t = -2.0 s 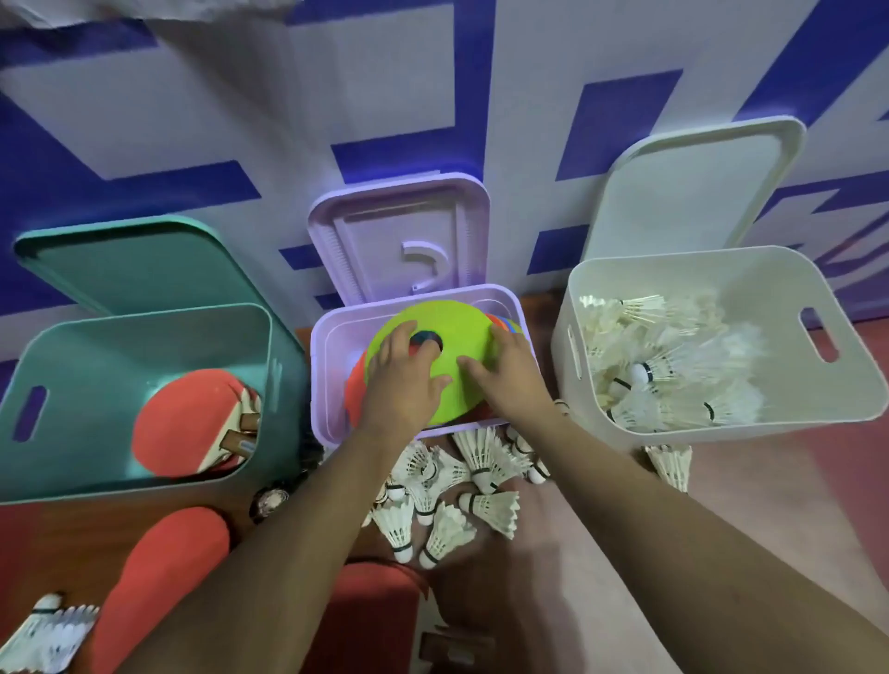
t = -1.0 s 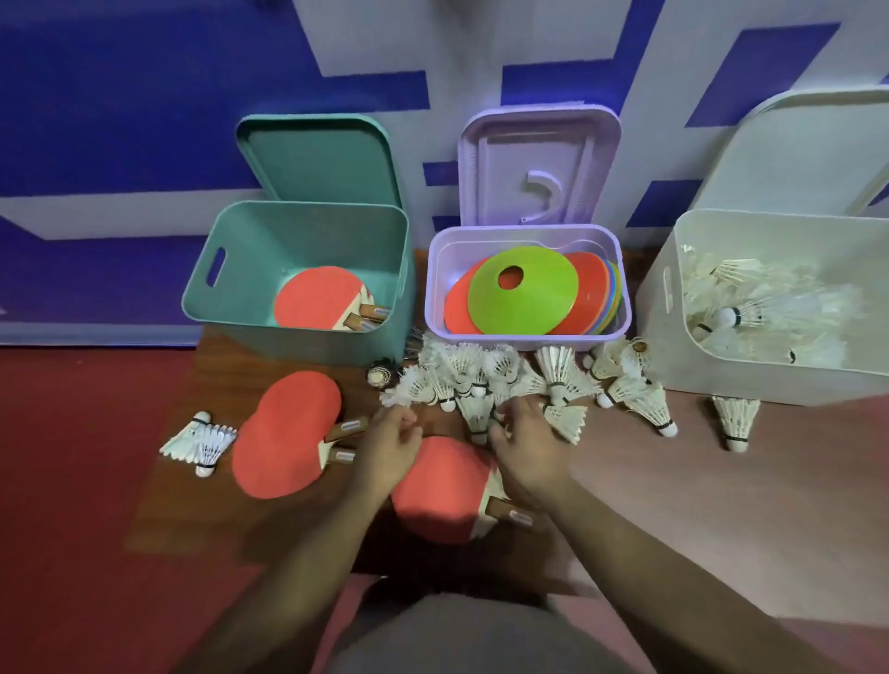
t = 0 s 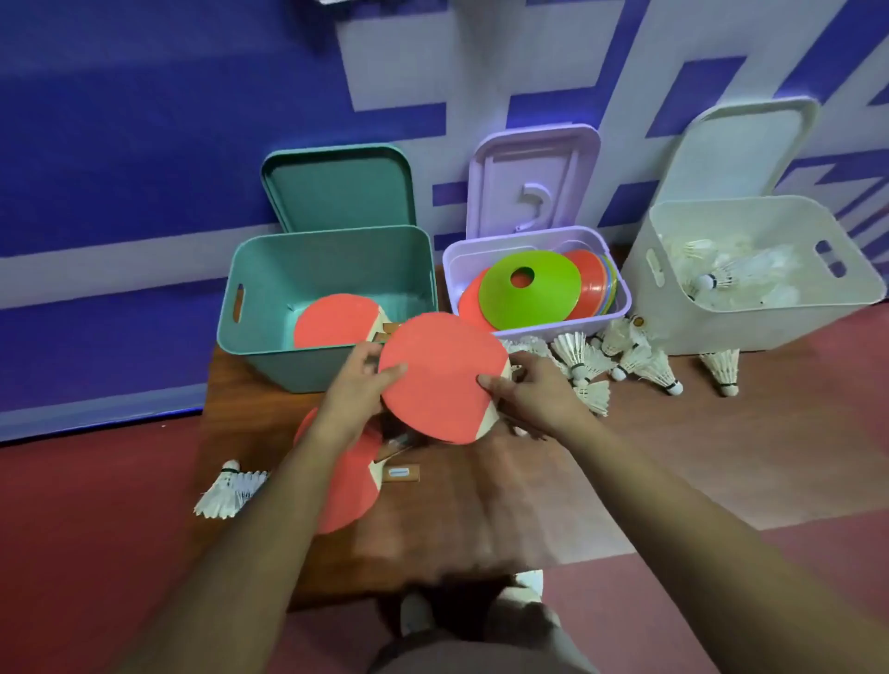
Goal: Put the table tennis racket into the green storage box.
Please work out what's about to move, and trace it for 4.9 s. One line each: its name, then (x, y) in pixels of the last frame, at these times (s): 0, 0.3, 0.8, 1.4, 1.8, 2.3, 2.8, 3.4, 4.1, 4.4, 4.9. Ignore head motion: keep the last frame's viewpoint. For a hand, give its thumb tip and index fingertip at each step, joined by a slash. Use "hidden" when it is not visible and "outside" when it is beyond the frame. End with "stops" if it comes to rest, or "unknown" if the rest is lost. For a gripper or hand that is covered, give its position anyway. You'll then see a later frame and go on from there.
stack of red table tennis rackets: (447, 378) (347, 291) (313, 289) (331, 301) (307, 318) stops
stack of red table tennis rackets: (347, 489) (347, 489) (347, 489) (347, 489) (347, 489) (330, 492) (330, 481) (334, 441) (314, 287) (335, 299) (329, 302)
flat red disc with a hole: (338, 434) (338, 434) (338, 434) (338, 434) (338, 434) (338, 434) (347, 424) (372, 467) stops
left hand: (405, 368)/(396, 358) (299, 291)/(302, 291) (294, 302)/(269, 279) (303, 312)/(291, 300) (267, 423)/(269, 415) (303, 502)/(295, 498) (287, 481)/(277, 484) (271, 452)/(265, 446) (283, 294)/(261, 271) (309, 306)/(288, 288) (274, 314)/(269, 303)
right hand: (479, 380)/(492, 376) (399, 303)/(421, 294) (379, 304)/(375, 295) (376, 313)/(382, 296) (352, 396)/(358, 389) (377, 496)/(386, 466) (375, 494)/(384, 451) (417, 451)/(414, 423) (367, 288)/(370, 268) (381, 296)/(378, 281) (355, 313)/(362, 300)

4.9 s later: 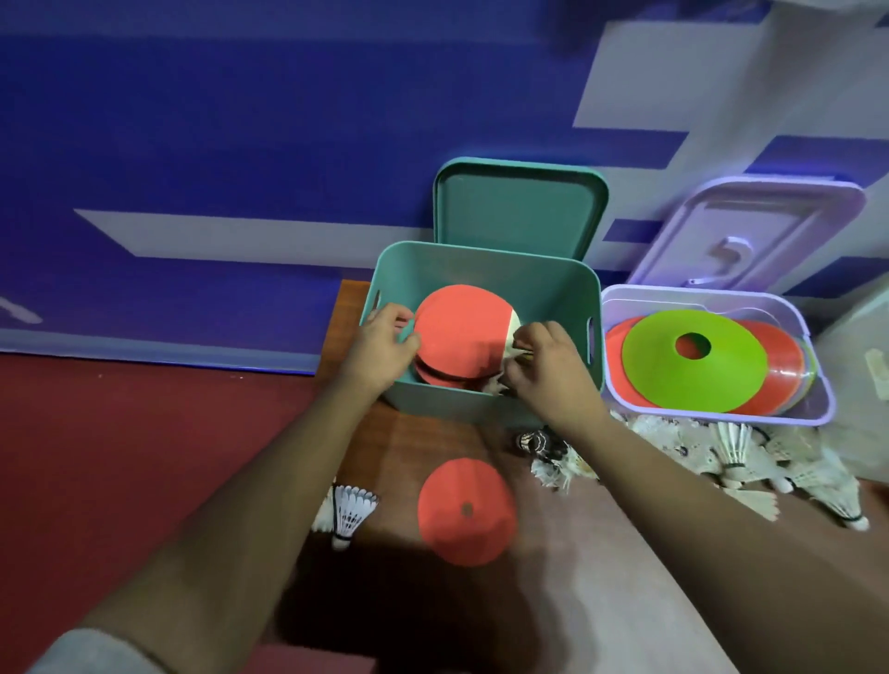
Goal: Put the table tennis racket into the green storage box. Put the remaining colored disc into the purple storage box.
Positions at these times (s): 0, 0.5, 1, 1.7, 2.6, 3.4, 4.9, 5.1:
flat red disc with a hole: (467, 511) (467, 511) (467, 511) (467, 511) (489, 498) (610, 436) (716, 361) (677, 353)
small bunch of white shuttlecocks: (344, 511) (344, 511) (344, 517) (409, 490) (594, 534) (720, 426) outside outside
left hand: (413, 338)/(409, 323) (321, 489)/(315, 486) (323, 514)/(322, 506) (384, 501)/(379, 516) (481, 533)/(431, 527) (586, 458)/(585, 415) (706, 375)/(687, 350) (666, 365)/(643, 340)
right hand: (511, 363)/(518, 346) (434, 514)/(437, 501) (369, 522)/(367, 518) (424, 500)/(431, 501) (610, 568)/(616, 559) (771, 472)/(783, 470) (811, 381)/(811, 352) (760, 369)/(759, 345)

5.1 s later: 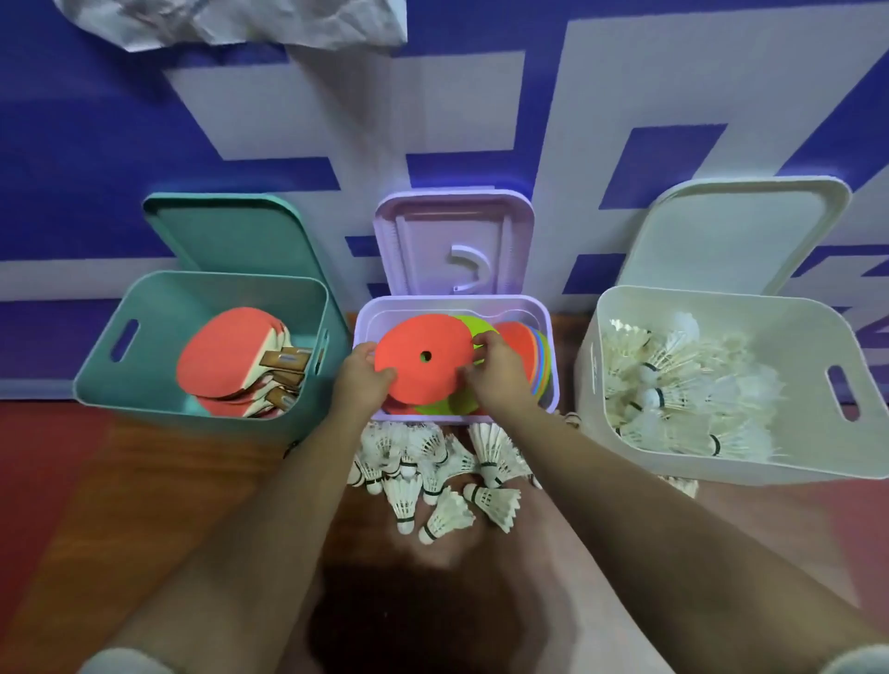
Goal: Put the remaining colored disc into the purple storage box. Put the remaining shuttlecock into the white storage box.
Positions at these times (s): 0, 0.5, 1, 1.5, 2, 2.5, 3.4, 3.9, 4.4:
bunch of white shuttlecocks: (420, 447) (420, 447) (384, 455) (378, 477) (405, 479) (390, 479) (408, 479) (421, 482) (575, 427)
white feather shuttlecock: (446, 516) (446, 516) (446, 516) (446, 516) (446, 516) (443, 513) (416, 473) (441, 472) (608, 421)
white feather shuttlecock: (495, 503) (495, 503) (495, 503) (495, 503) (495, 503) (495, 503) (489, 506) (523, 484) (691, 422)
left hand: (393, 371)/(381, 349) (378, 481)/(380, 453) (361, 470)/(358, 460) (367, 515)/(349, 448) (383, 528)/(378, 476) (383, 520)/(376, 472) (395, 522)/(395, 473) (418, 531)/(410, 485) (590, 482)/(579, 425)
right hand: (465, 369)/(474, 346) (461, 484)/(469, 466) (436, 468)/(434, 457) (408, 467)/(408, 474) (448, 502)/(466, 492) (455, 530)/(455, 532) (490, 514)/(498, 547) (537, 505)/(551, 528) (744, 455)/(774, 476)

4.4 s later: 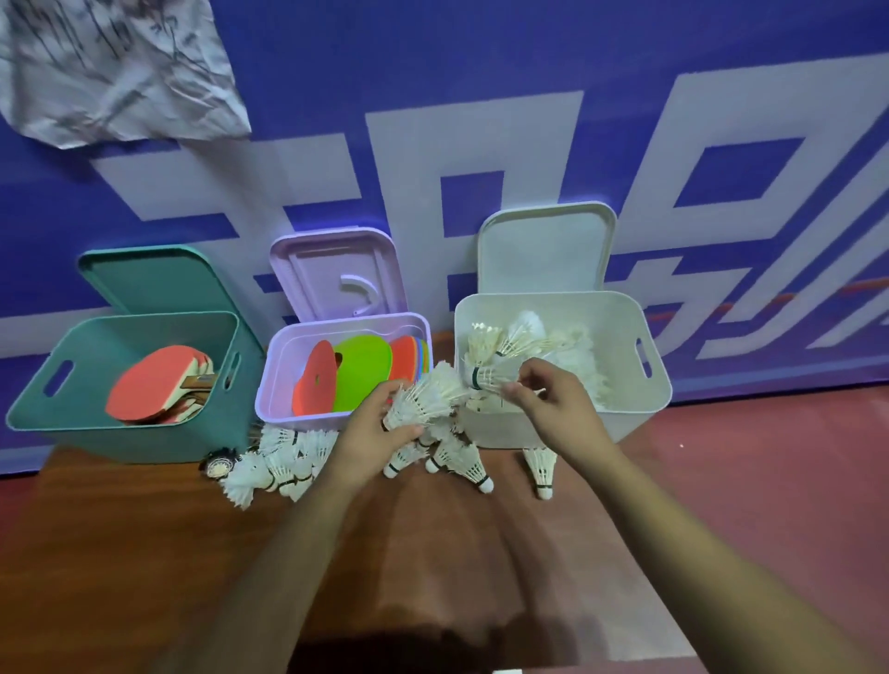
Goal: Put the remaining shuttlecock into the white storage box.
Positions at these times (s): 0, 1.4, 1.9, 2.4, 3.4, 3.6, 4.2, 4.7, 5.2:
bunch of white shuttlecocks: (425, 397) (531, 359) (517, 365) stops
white feather shuttlecock: (495, 377) (566, 357) hidden hidden hidden hidden hidden hidden hidden
white feather shuttlecock: (540, 470) (540, 470) (540, 470) (535, 461) (483, 443) (435, 440) (353, 522) (372, 533) (238, 478)
bunch of white shuttlecocks: (465, 463) (465, 463) (465, 463) (471, 464) (423, 483) (401, 488) (333, 483) (285, 493) (261, 495)
left hand: (423, 430)/(413, 388) (519, 375)/(513, 337) (468, 435)/(469, 422) (478, 470)/(459, 434) (425, 509)/(421, 505) (403, 509)/(400, 497) (318, 502)/(318, 469) (265, 518)/(267, 484) (244, 519)/(249, 475)
right hand: (506, 385)/(523, 395) (576, 360)/(583, 354) (546, 445)/(549, 445) (530, 470)/(550, 463) (489, 447)/(486, 447) (443, 447)/(442, 454) (349, 456)/(337, 458) (375, 542)/(371, 505) (239, 475)/(240, 480)

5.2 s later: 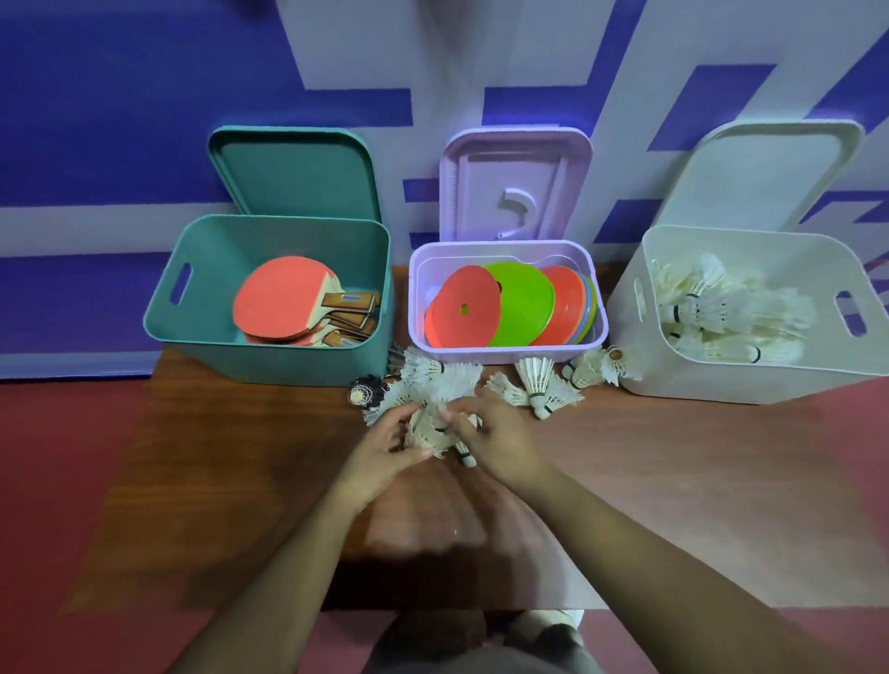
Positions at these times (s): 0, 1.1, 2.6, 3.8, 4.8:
bunch of white shuttlecocks: (431, 431) (437, 390) (771, 322) (758, 305) (758, 305)
white feather shuttlecock: (594, 368) (594, 368) (594, 368) (594, 364) (609, 403)
left hand: (431, 457)/(423, 410) (428, 433)/(416, 387) (806, 334)/(792, 283) (558, 392)/(533, 364) (537, 414)/(526, 390)
right hand: (445, 412)/(440, 417) (521, 347)/(528, 345) (814, 309)/(833, 278) (613, 401)/(607, 375) (634, 408)/(637, 412)

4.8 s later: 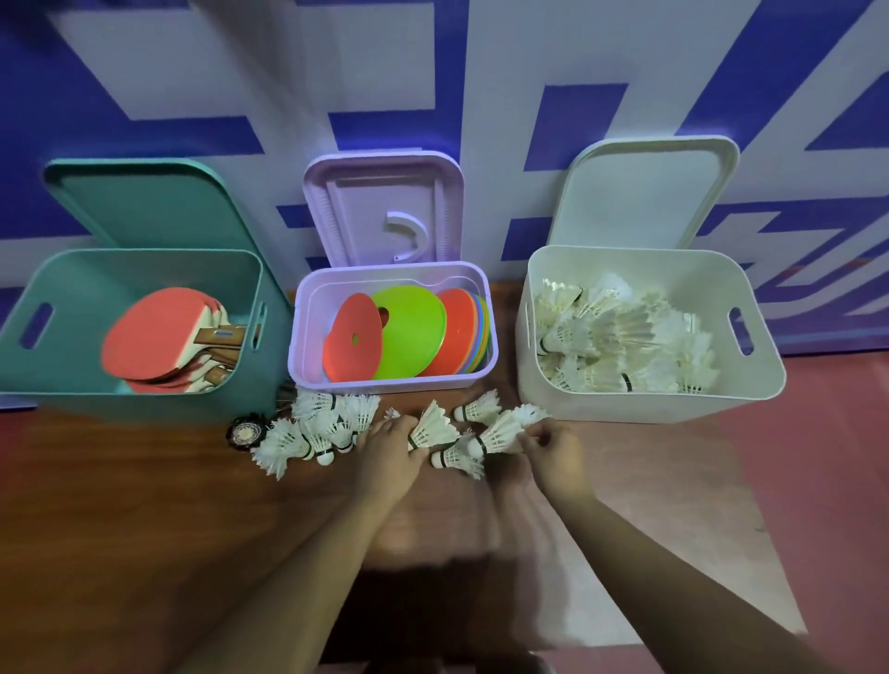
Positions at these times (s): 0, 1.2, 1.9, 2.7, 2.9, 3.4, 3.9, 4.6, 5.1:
stack of white shuttlecocks: (432, 428) (425, 431) (394, 438) (464, 397) (530, 353) (655, 265) (661, 316) (644, 306) (644, 306)
white feather shuttlecock: (506, 431) (437, 407) (402, 421) (492, 387) (569, 344) (692, 266) hidden hidden hidden
left hand: (425, 448)/(416, 422) (412, 484)/(406, 442) (381, 491)/(367, 450) (443, 442)/(438, 401) (514, 391)/(512, 346) (642, 279)/(634, 251) (654, 292)/(648, 282) (443, 381)/(445, 371) (291, 473)/(283, 457)
right hand: (521, 438)/(523, 443) (452, 420)/(450, 429) (449, 452)/(462, 465) (506, 390)/(514, 399) (592, 352)/(598, 345) (720, 271)/(717, 268) (705, 341)/(700, 334) (548, 384)/(545, 364) (408, 453)/(410, 429)

